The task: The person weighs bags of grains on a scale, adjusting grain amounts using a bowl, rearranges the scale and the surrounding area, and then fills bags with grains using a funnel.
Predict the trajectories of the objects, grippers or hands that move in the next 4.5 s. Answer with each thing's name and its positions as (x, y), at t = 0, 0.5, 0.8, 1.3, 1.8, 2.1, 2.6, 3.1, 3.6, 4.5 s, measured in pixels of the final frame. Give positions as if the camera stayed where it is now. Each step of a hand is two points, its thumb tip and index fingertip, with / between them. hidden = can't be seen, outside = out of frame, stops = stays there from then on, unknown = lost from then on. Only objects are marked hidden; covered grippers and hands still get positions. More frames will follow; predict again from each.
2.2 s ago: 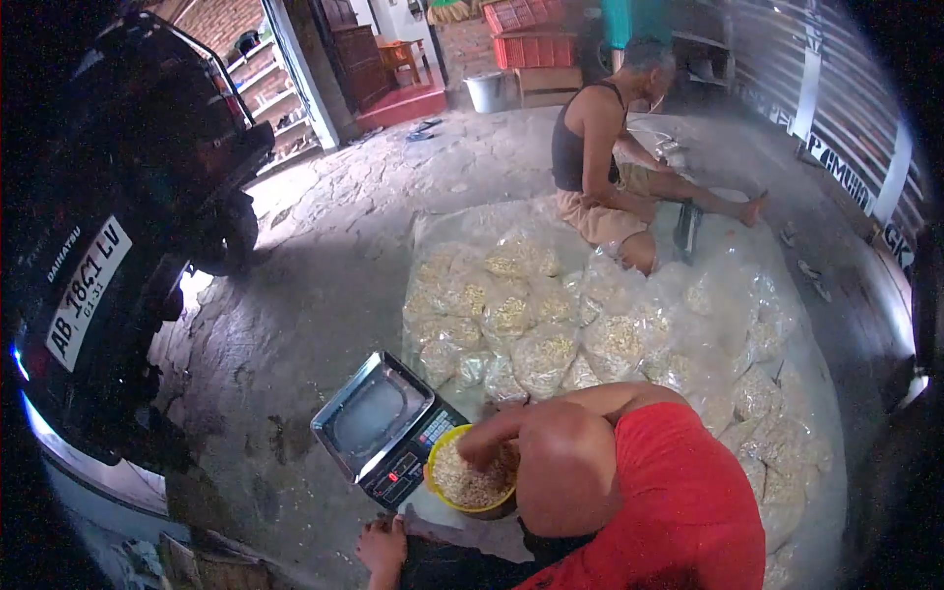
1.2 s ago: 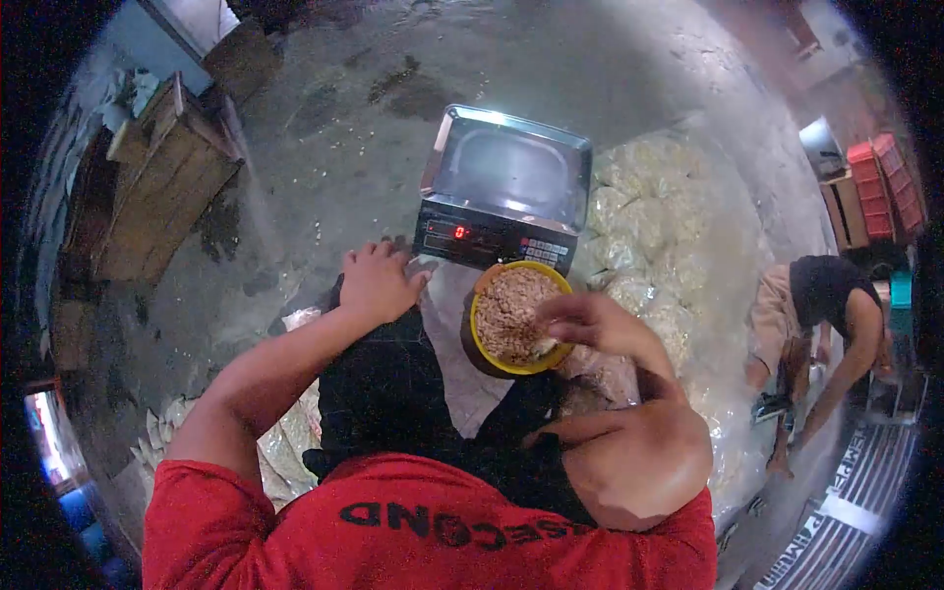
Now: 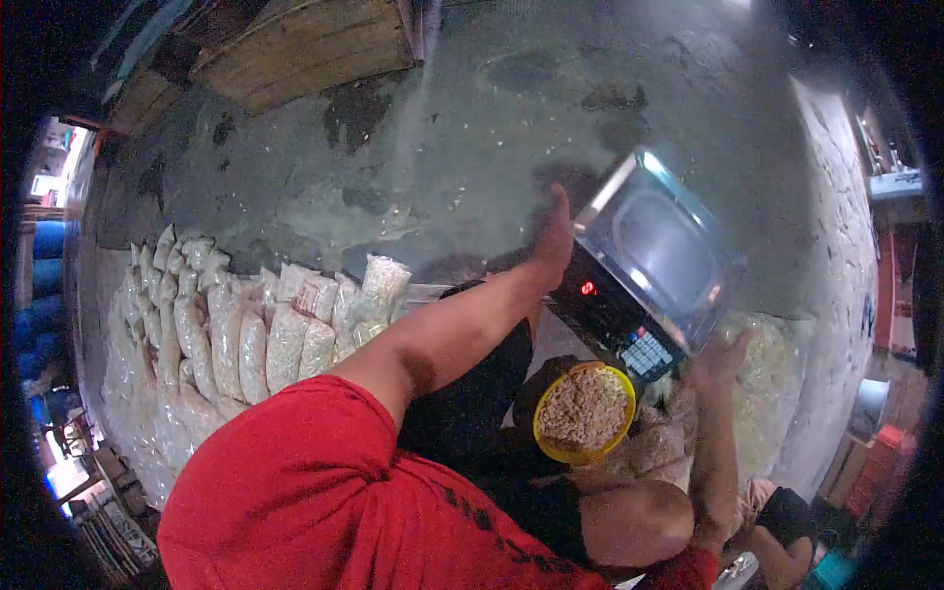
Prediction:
digital scale with steel tray: (645, 265) (491, 168) (432, 174) stops
yellow bowl of grains: (584, 412) (584, 412) (584, 412) (584, 412) (585, 414) (584, 418) (583, 413) (589, 274) (586, 250) (581, 254)
left hand: (558, 190)/(569, 213) (353, 152)/(405, 147) (295, 176)/(333, 172) (305, 163)/(344, 172) (443, 298)/(451, 280) (421, 340)/(425, 315) (426, 341)/(434, 312) (428, 332)/(434, 308) (430, 326)/(438, 309) (358, 496)/(362, 494)
right hand: (752, 326)/(708, 301) (641, 167)/(567, 167) (571, 153)/(500, 161) (582, 264)/(579, 257) (605, 457)/(617, 445) (630, 437)/(635, 428) (619, 425)/(617, 408) (620, 309)/(616, 298) (618, 290)/(608, 291) (584, 477)/(601, 430)

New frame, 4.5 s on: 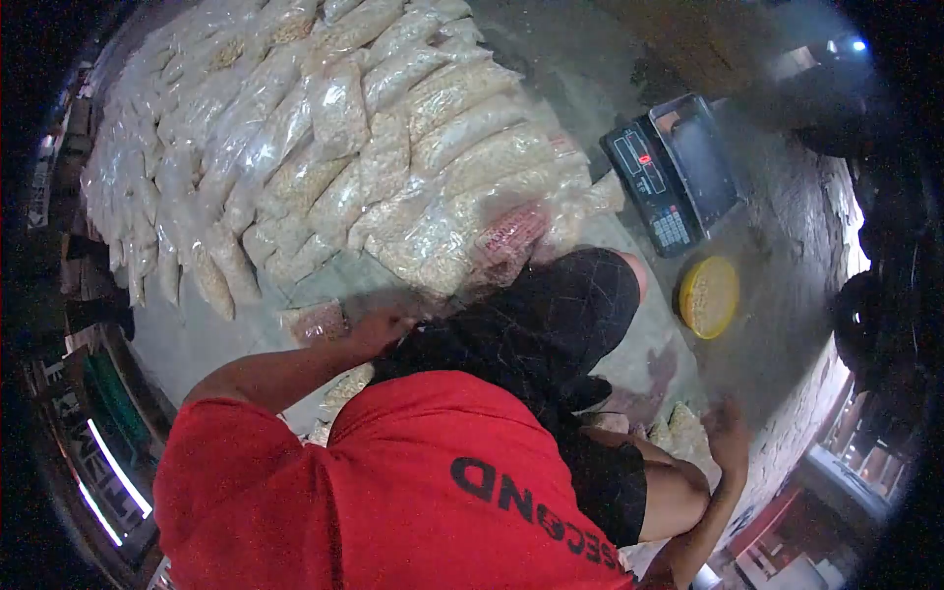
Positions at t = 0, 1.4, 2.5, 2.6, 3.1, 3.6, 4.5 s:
square clear bag of grains: (314, 323) (314, 323) (257, 391) (259, 392) (257, 376) (258, 393) hidden
flat clear bag of grains: hidden (357, 392) (357, 392) (367, 390) (312, 379) hidden hidden
left hand: (416, 330)/(409, 332) (428, 314)/(370, 273) (303, 392)/(283, 387) (360, 399)/(346, 363) (296, 390)/(283, 369) (303, 390)/(276, 367) (354, 357)/(345, 335)
right hand: (709, 409)/(722, 388) (718, 383)/(721, 365) (713, 404)/(712, 386) (713, 399)/(711, 381) (713, 402)/(715, 386) (710, 409)/(716, 394) (717, 410)/(722, 397)

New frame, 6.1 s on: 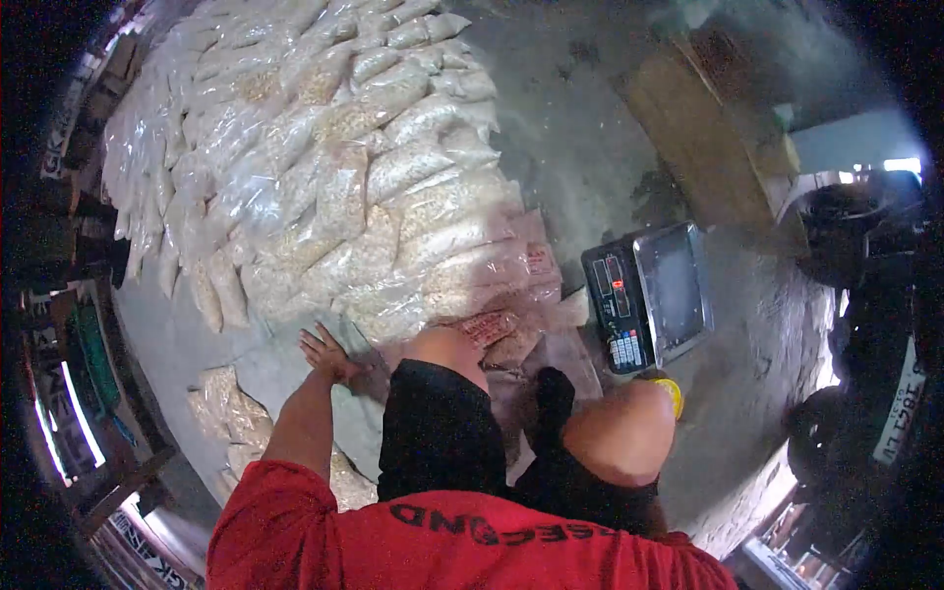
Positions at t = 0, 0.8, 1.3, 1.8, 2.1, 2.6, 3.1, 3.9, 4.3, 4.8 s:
digital scale with steel tray: (649, 298) (649, 298) (649, 298) (651, 295) (656, 279) (312, 362) (326, 408) (323, 402) (322, 403) (317, 398)
large clear bag of grains: hidden hidden hidden hidden hidden (331, 480) (331, 480) (331, 480) (315, 487) (265, 489)
left hand: (366, 366)/(314, 323) (366, 364)/(353, 341) (635, 238)/(617, 242) (638, 222)/(623, 229) (604, 229)/(585, 215) (253, 491)/(268, 407) (321, 510)/(321, 461) (318, 505)/(317, 470) (334, 487)/(318, 485) (287, 490)/(278, 489)
right hand: (621, 455)/(614, 455) (598, 454)/(587, 450) (696, 385)/(680, 375) (706, 324)/(681, 314) (731, 288)/(699, 275) (459, 152)/(395, 201) (279, 334)/(300, 370) (291, 337)/(302, 360) (326, 342)/(331, 348) (341, 404)/(323, 377)

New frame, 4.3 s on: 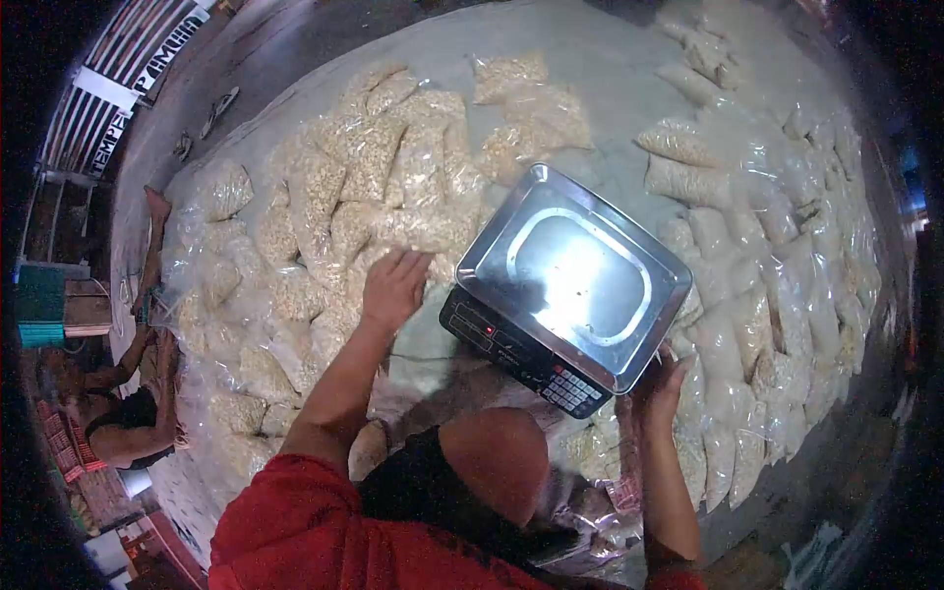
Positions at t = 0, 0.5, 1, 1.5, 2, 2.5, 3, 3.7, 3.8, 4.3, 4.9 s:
yellow bowl of grains: outside outside outside outside outside outside (778, 530) (666, 328) (653, 316) (565, 429) (527, 455)
large clear bag of grains: (413, 236) (429, 156) (554, 229) hidden hidden hidden hidden hidden hidden hidden hidden
left hand: (424, 278)/(430, 252) (430, 201)/(430, 182) (628, 574)/(652, 574) (644, 581)/(654, 576) (637, 520)/(648, 507) (493, 394)/(487, 365) (432, 364)/(419, 341) (424, 348)/(407, 320) (422, 349)/(414, 319) (425, 332)/(415, 305) (425, 341)/(416, 309)
right hand: (694, 359)/(654, 335) (681, 420)/(699, 386) (723, 518)/(709, 519) outside outside outside (738, 568)/(749, 554) (691, 387)/(693, 365) (685, 371)/(686, 347) (618, 448)/(615, 419) (568, 469)/(567, 443)

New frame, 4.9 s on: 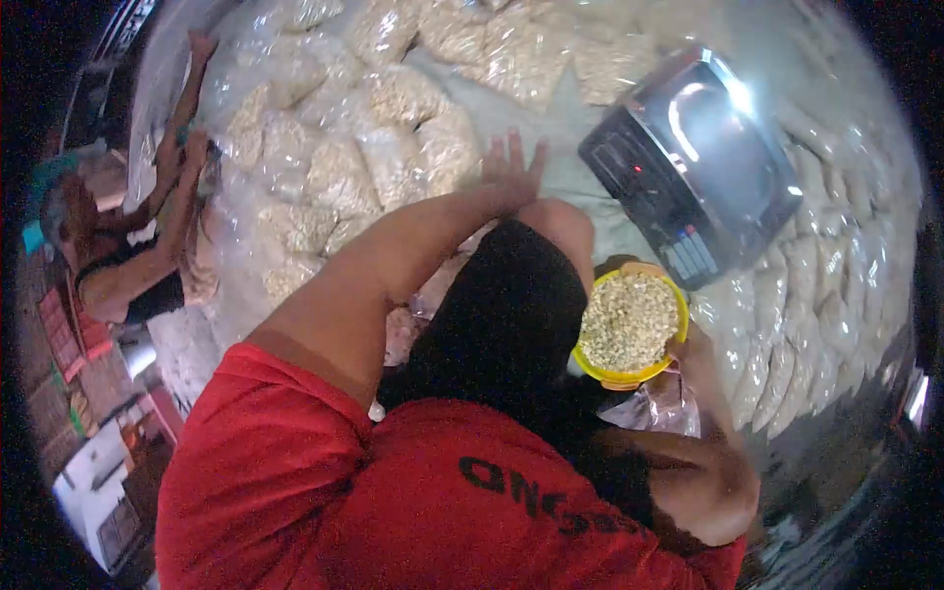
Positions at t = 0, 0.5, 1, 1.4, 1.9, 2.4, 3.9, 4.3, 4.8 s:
yellow bowl of grains: (630, 323) (636, 321) (636, 321) (636, 321) (632, 326) (623, 308) stops
small clear bag of grains: hidden hidden hidden hidden hidden (686, 418) (692, 434) (706, 472) hidden
left hand: (538, 178)/(536, 142) (537, 177)/(534, 158) (528, 194)/(529, 157) (467, 314)/(472, 287) (636, 284)/(640, 255) (634, 270)/(628, 259) (635, 256)/(627, 255) (640, 260)/(631, 260) (639, 263)/(632, 259)
right hand: (668, 346)/(669, 319) (684, 323)/(673, 303) (715, 395)/(704, 378) (690, 418)/(684, 404) (693, 410)/(692, 403) (715, 391)/(719, 385) (711, 449)/(708, 447) (695, 497)/(694, 496) (691, 501)/(688, 500)

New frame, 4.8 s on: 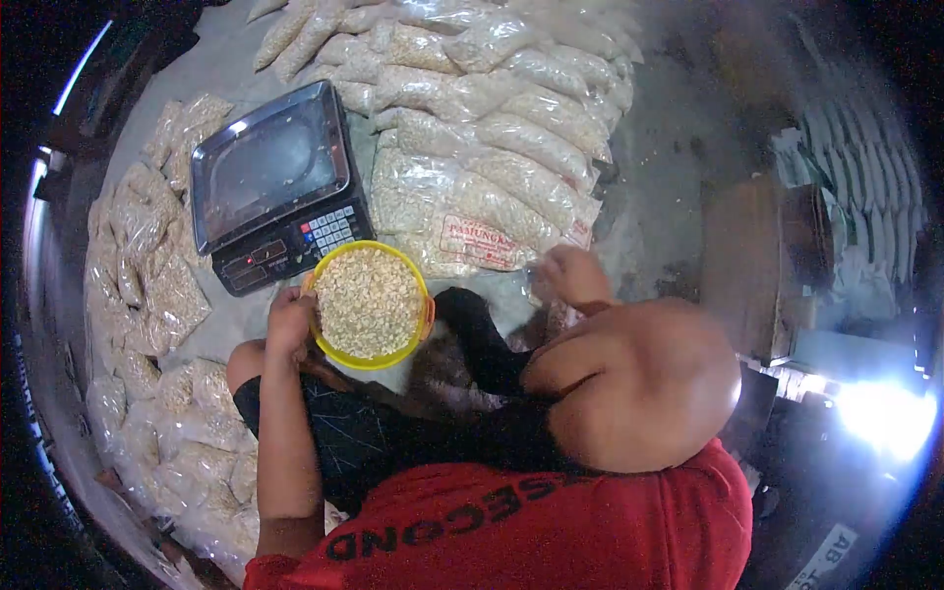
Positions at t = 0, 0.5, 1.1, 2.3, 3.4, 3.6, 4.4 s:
grain bag with red label: (478, 243) (478, 243) (480, 246) (582, 275) (601, 189) stops
small clear pouch of grains: (435, 261) (435, 261) (435, 261) (435, 261) (435, 261) (446, 251) (644, 261)
right hand: (585, 323)/(590, 323) (573, 331)/(579, 333) (556, 308)/(562, 315) (658, 273)/(654, 269) (477, 270)/(491, 275) (483, 268)/(498, 270) (649, 238)/(652, 246)

